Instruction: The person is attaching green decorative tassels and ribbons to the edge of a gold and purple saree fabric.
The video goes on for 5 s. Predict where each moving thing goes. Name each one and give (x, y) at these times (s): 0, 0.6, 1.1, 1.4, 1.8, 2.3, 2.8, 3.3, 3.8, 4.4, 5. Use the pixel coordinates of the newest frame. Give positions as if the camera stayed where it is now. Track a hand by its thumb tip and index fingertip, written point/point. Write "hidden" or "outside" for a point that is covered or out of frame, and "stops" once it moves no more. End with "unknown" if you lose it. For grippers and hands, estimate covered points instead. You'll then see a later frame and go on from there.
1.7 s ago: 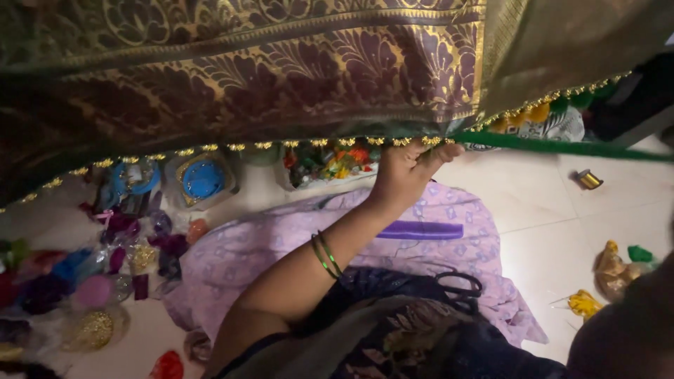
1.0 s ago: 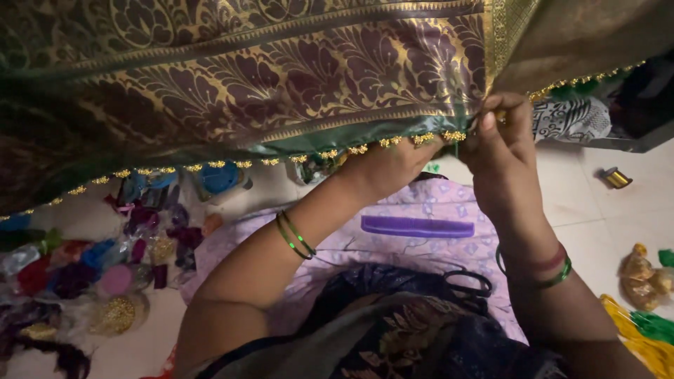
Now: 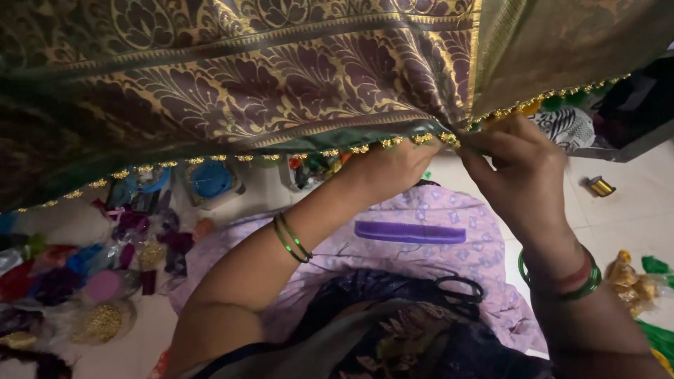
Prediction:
green thread tassel: (470, 142) (457, 149) (441, 151) (454, 158) (445, 155) (441, 160) (427, 164) (426, 158) (428, 160) (426, 166) (426, 169)
left hand: (426, 152)/(441, 137) (434, 149)/(444, 141) (436, 163)/(440, 155) (432, 164)/(432, 150) (441, 134)/(445, 137) (423, 158)/(427, 142) (422, 154)/(438, 153) (421, 156)/(429, 151) (421, 158)/(427, 146) (419, 165)/(428, 155) (443, 145)/(443, 156)
right hand: (465, 149)/(467, 135) (457, 157)/(465, 151) (445, 160)/(448, 150) (443, 157)/(450, 150) (441, 162)/(448, 154) (440, 182)/(445, 176) (418, 218)/(427, 205) (439, 149)/(438, 147) (436, 157)/(438, 157) (432, 146)/(421, 152) (437, 158)/(424, 164)

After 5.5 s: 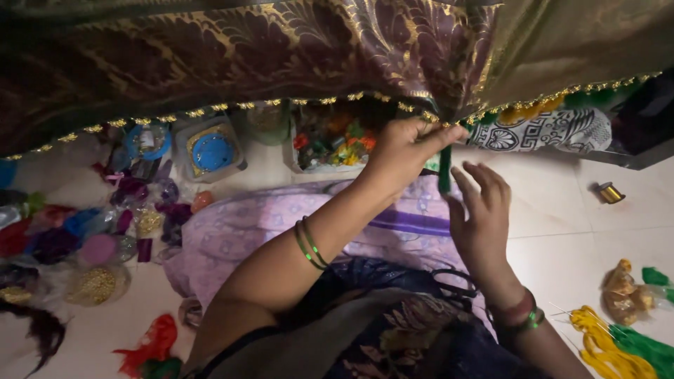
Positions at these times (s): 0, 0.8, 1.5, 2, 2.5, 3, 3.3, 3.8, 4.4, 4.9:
green thread tassel: (444, 168) (431, 161) (433, 155) (424, 173) (430, 148) (429, 163) (433, 149) (433, 149) (437, 154) (425, 172)
purple comb: (411, 221) (407, 221) (409, 241) (530, 155) (532, 159) (514, 163) (524, 172) (487, 202) (526, 171) (509, 154)
right hand: (448, 198)/(451, 182) (434, 257)/(424, 231) (424, 253)/(408, 232) (524, 153)/(504, 141) (503, 174)/(481, 162) (509, 162)/(488, 145) (504, 189)/(485, 170) (496, 220)/(499, 204) (513, 183)/(499, 173) (523, 151)/(511, 140)

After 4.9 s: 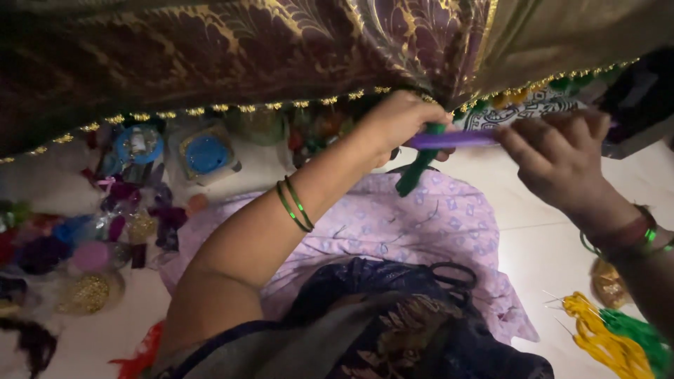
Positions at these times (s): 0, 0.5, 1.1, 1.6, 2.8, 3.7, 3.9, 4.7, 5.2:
green thread tassel: (421, 161) (428, 149) (432, 154) (418, 152) (449, 164) (448, 147) (441, 148) (430, 145) (433, 151)
purple comb: (505, 137) (523, 162) (573, 163) (491, 156) (416, 256) stops
left hand: (446, 115)/(451, 131) (445, 114)/(453, 128) (454, 129)/(458, 132) (443, 120)/(454, 128) (442, 115)/(439, 132) (434, 135)/(435, 136) (440, 133)/(453, 136) (421, 147)/(429, 141) (443, 131)/(443, 129)
right hand: (518, 138)/(506, 127) (509, 163)/(506, 166) (536, 135)/(547, 141) (489, 182)/(489, 169) (457, 145)/(459, 135) (454, 171)/(455, 165) (435, 184)/(433, 183) (445, 124)/(431, 131) (437, 147)/(439, 142)

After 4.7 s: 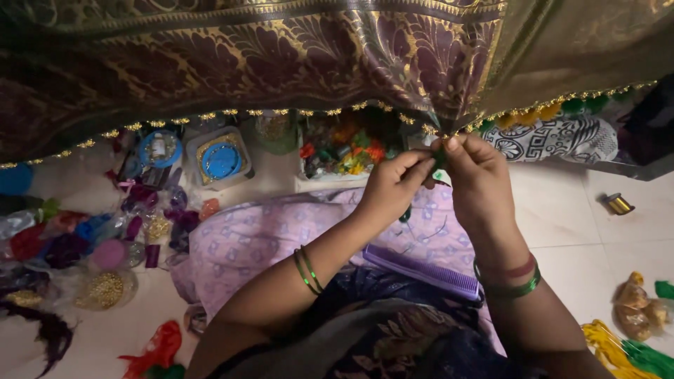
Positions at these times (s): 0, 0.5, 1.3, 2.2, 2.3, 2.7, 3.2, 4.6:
green thread tassel: (438, 161) (441, 168) (438, 177) (433, 178) (422, 175) (434, 158) (425, 172) (446, 164)
purple comb: (421, 272) (421, 272) (421, 272) (411, 266) (410, 268) (439, 233) (506, 149) (522, 181)
left hand: (429, 163)/(438, 156) (452, 148)/(452, 146) (418, 140)/(433, 141) (456, 138)/(464, 143) (455, 137)/(463, 142) (446, 131)/(456, 139) (446, 134)/(457, 149) (451, 139)/(455, 150)
right hand: (453, 142)/(440, 148) (445, 164)/(447, 159) (457, 150)/(443, 162) (423, 254)/(418, 242) (418, 273)/(410, 256) (448, 267)/(433, 252) (516, 163)/(497, 141) (504, 195)/(495, 187)

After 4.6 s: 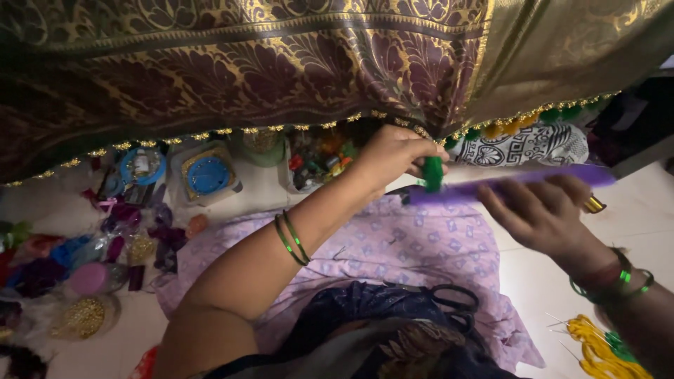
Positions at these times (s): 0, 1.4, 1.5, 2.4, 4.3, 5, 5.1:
green thread tassel: (433, 172) (427, 173) (426, 178) (449, 181) (415, 166) (424, 166) (418, 167)
purple comb: (505, 186) (416, 252) stops
left hand: (436, 148)/(441, 158) (438, 152)/(440, 150) (436, 154)/(442, 154) (452, 153)/(457, 155) (432, 137)/(431, 139) (423, 130)/(434, 133) (420, 128)/(432, 130)
right hand: (490, 200)/(480, 192) (433, 167)/(431, 162) (442, 164)/(443, 153) (454, 186)/(446, 190) unknown

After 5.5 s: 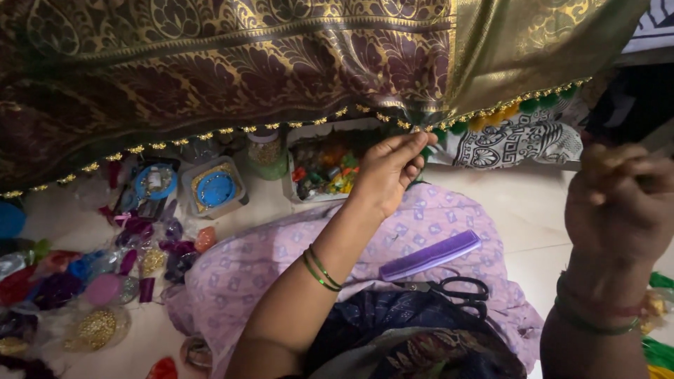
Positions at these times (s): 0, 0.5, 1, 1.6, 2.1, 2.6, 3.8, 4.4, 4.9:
green thread tassel: (425, 156) (413, 196) (411, 184) (410, 186) (410, 187) (400, 158) (395, 162) (398, 160) (402, 185)
left hand: (420, 136)/(430, 137) (426, 153)/(432, 151) (426, 140)/(436, 143) (431, 146)/(426, 152) (435, 156)/(435, 156) (421, 149)/(423, 139) (419, 155)/(417, 150) (415, 157)/(410, 150) (417, 160)/(417, 152)
right hand: (627, 181)/(635, 182) (430, 194)/(412, 152) (459, 219)/(459, 170) (485, 198)/(477, 169) (457, 144)/(447, 136) (416, 125)/(410, 120) (453, 169)/(437, 160) (417, 138)/(408, 127) (466, 172)/(449, 164)

